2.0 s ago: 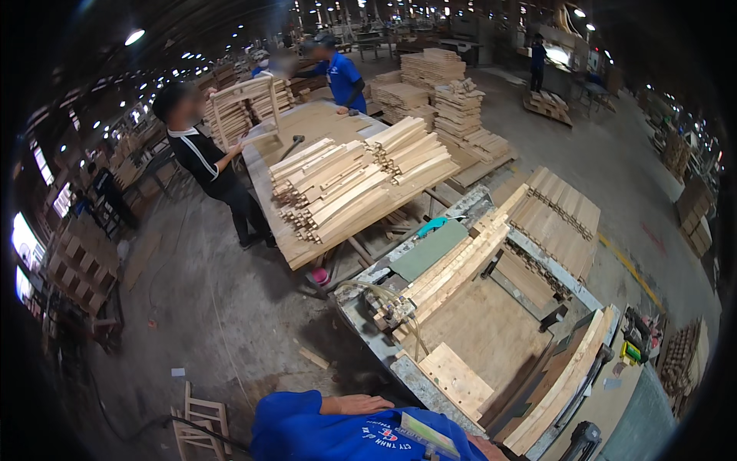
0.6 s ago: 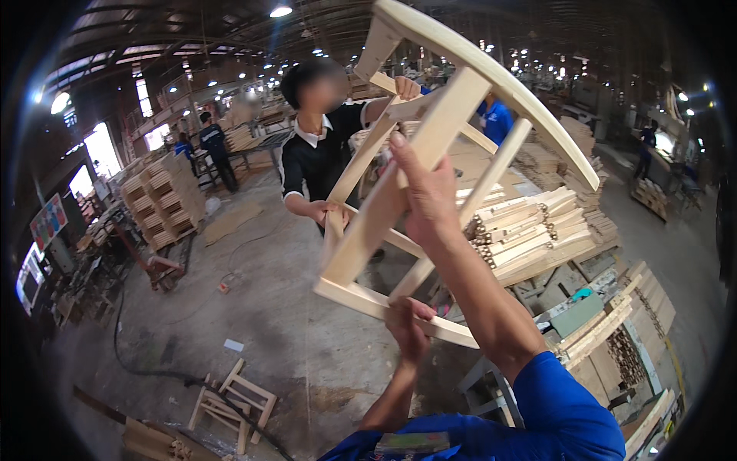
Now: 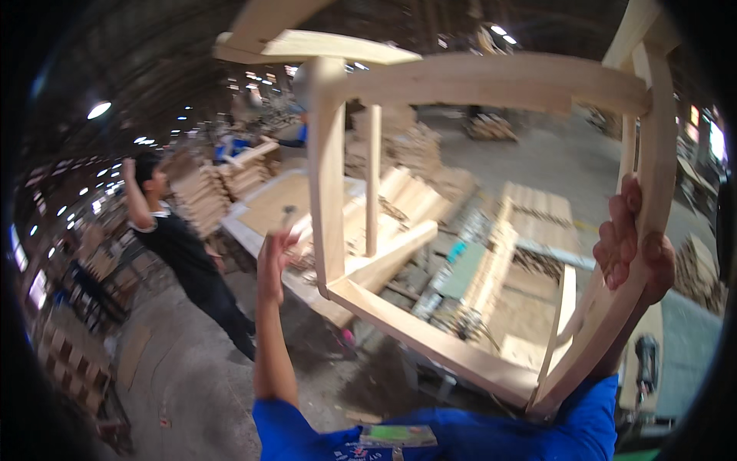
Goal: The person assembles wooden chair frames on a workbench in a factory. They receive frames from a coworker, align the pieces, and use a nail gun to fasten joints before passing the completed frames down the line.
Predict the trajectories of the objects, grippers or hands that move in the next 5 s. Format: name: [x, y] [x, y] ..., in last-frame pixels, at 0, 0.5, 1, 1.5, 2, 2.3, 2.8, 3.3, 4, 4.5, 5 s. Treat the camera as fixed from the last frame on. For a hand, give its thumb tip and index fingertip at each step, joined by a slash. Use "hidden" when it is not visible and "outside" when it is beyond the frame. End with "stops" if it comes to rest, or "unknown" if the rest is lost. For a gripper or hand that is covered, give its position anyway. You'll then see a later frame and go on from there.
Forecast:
wooden chair frame: [484, 196] [606, 241] [594, 234] [570, 262] [549, 287] [553, 289] [539, 303] [534, 311] stops
clamp valve lever: hidden hidden hidden hidden hidden hidden hidden [441, 341] [438, 329] [436, 321] [439, 318]
left hand: [271, 232]/[290, 233] [536, 234]/[527, 239] [540, 243]/[530, 248] [522, 257]/[516, 266] [507, 280]/[504, 286] [531, 261]/[525, 257] [521, 329]/[504, 340] [512, 336]/[502, 345] [468, 307]/[461, 294] [444, 324]/[436, 310] [448, 324]/[441, 306]
right hand: [656, 237]/[630, 192] [699, 265]/[684, 244] [659, 244]/[649, 251] [625, 258]/[618, 264] [594, 286]/[595, 284] [579, 290]/[582, 284] [535, 337]/[534, 347] [530, 346]/[527, 355] [523, 341]/[524, 353] stops

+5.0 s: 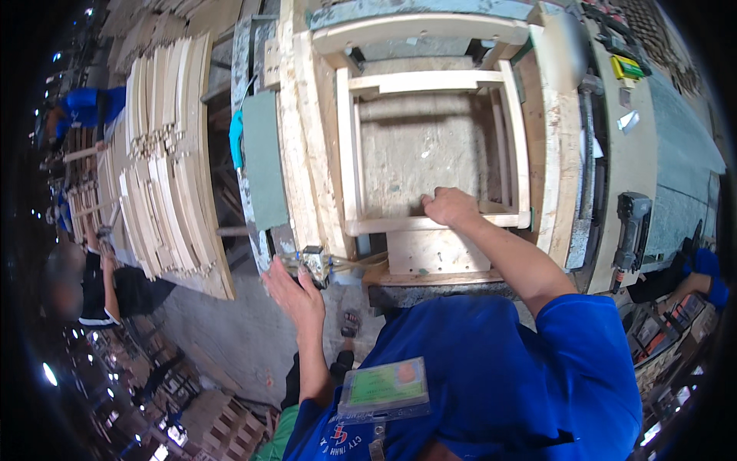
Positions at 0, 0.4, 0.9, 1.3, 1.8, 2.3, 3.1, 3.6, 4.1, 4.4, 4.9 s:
black mallet: [590, 127] [590, 127] [582, 116] [678, 76] outside outside [580, 43] [579, 88] [582, 73] stops
gray pneumatic nail gun: [631, 228] [631, 228] [631, 228] [631, 228] [631, 228] [631, 228] [631, 228] [631, 228] [632, 222] [609, 221] [524, 183]
clamp valve lever: [288, 260] hidden hidden hidden hidden hidden hidden hidden hidden [313, 294] hidden
left hand: [300, 274]/[275, 258] [400, 193]/[393, 184] [410, 189]/[400, 190] [412, 189]/[400, 189] [414, 189]/[404, 190] [414, 193]/[407, 199] [409, 190]/[403, 191] [407, 191]/[402, 192] [445, 192]/[442, 185] [535, 249]/[531, 241] [537, 204]/[555, 209]
right hand: [428, 197]/[442, 198] [493, 161]/[492, 155] [579, 146]/[589, 142] [672, 123]/[661, 128] unknown

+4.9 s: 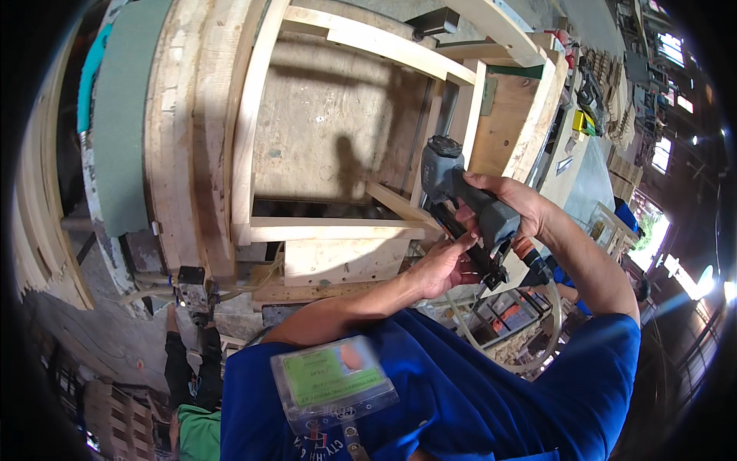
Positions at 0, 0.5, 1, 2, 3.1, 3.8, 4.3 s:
gray pneumatic nail gun: [466, 207] [449, 206] [463, 213] [508, 107] [536, 115] [396, 21] outside
left hand: [474, 233]/[486, 237] [465, 231]/[479, 239] [471, 240]/[481, 248] [483, 122]/[469, 108] [491, 103]/[488, 71] [299, 41]/[319, 31] [260, 14]/[295, 3]
right hand: [468, 175]/[462, 206] [438, 180]/[445, 211] [456, 183]/[455, 213] [534, 98]/[506, 107] [509, 122]/[504, 120] [385, 103]/[379, 31] [372, 55]/outside

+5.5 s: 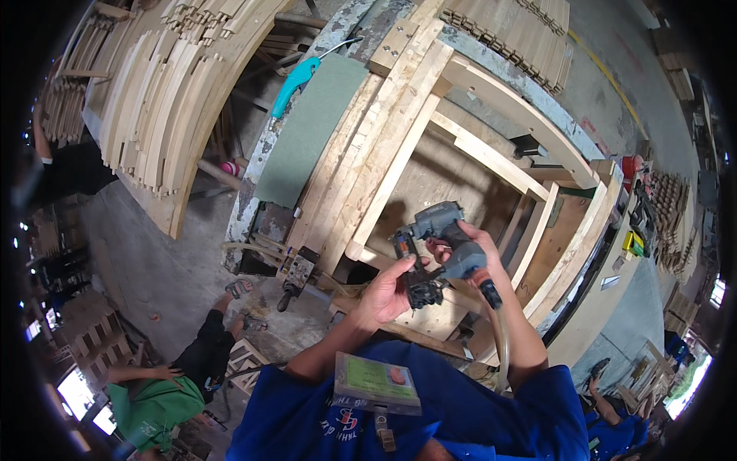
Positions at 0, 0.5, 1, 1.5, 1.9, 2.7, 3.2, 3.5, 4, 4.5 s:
wooden chair frame: [466, 196] [466, 196] [466, 196] [466, 196] [468, 188] [533, 194] hidden hidden [638, 405] [652, 354]
gray pneumatic nail gun: [440, 250] [414, 250] [428, 260] [567, 347] [569, 349] [561, 366] stops
left hand: [411, 256]/[427, 253] [388, 254]/[401, 254] [350, 279]/[358, 274] [331, 241]/[312, 213] [395, 200]/[415, 171] [371, 217]/[420, 168] outside outside [611, 398]/[619, 384] [611, 381]/[617, 365]
right hand: [461, 216]/[436, 229] [434, 221]/[416, 230] [458, 232]/[431, 239] [567, 345]/[574, 339] [559, 338]/[581, 338] [554, 310]/[572, 292] unknown

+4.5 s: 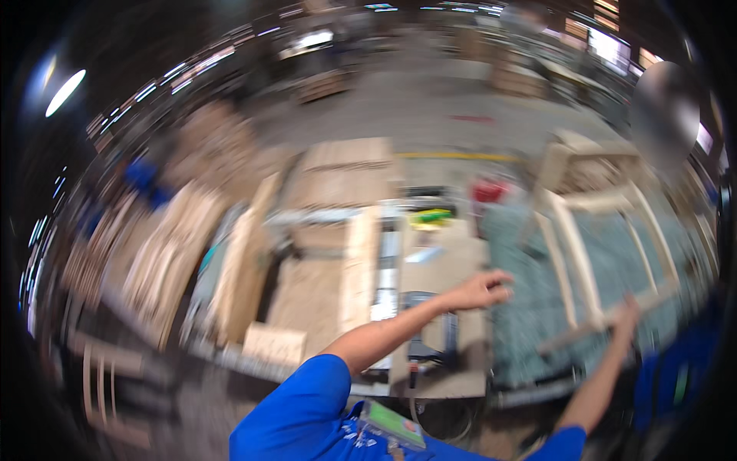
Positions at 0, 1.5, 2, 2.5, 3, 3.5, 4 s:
wooden chair frame: [599, 236] [595, 261] stops
wooden chair frame: hidden [162, 398] [121, 381] [77, 310] [135, 209] [230, 241] [210, 236]
left hand: [516, 298]/[518, 285] [146, 364]/[151, 368] [88, 352]/[96, 354] unknown
right hand: [635, 292]/[643, 295] [333, 399]/[337, 401] [180, 441]/[174, 419] [126, 388]/[128, 380] [199, 286]/[205, 265] [295, 291]/[310, 281] [304, 275]/[323, 265]

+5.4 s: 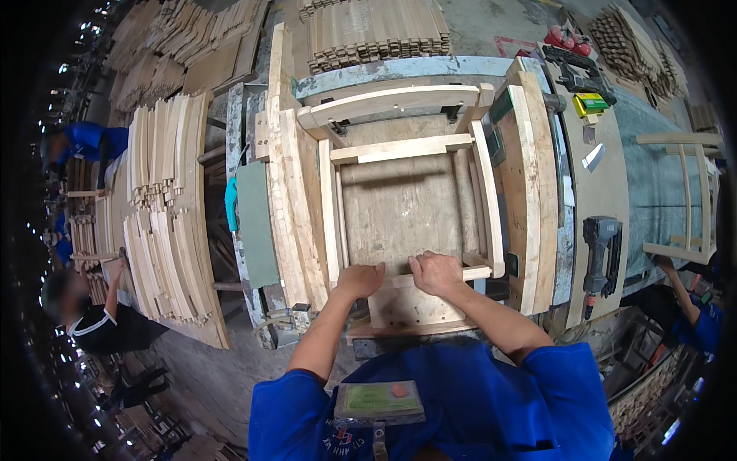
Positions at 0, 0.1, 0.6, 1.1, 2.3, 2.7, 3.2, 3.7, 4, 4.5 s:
black mallet: [557, 133] [557, 133] [557, 133] [557, 133] hidden [293, 44] [567, 152] [547, 142] [547, 142] hidden
gray pneumatic nail gun: [601, 254] [601, 254] [601, 254] [601, 254] [601, 254] [601, 254] [601, 254] [604, 243] [602, 248] [501, 241]
left hand: [383, 265]/[371, 278] [381, 267]/[370, 278] [296, 310]/[278, 292] [402, 268]/[396, 265] [412, 261]/[402, 262] [412, 264]/[401, 263] [409, 261]/[398, 256] [407, 258]/[401, 250] [455, 251]/[453, 240] [521, 271]/[534, 273]

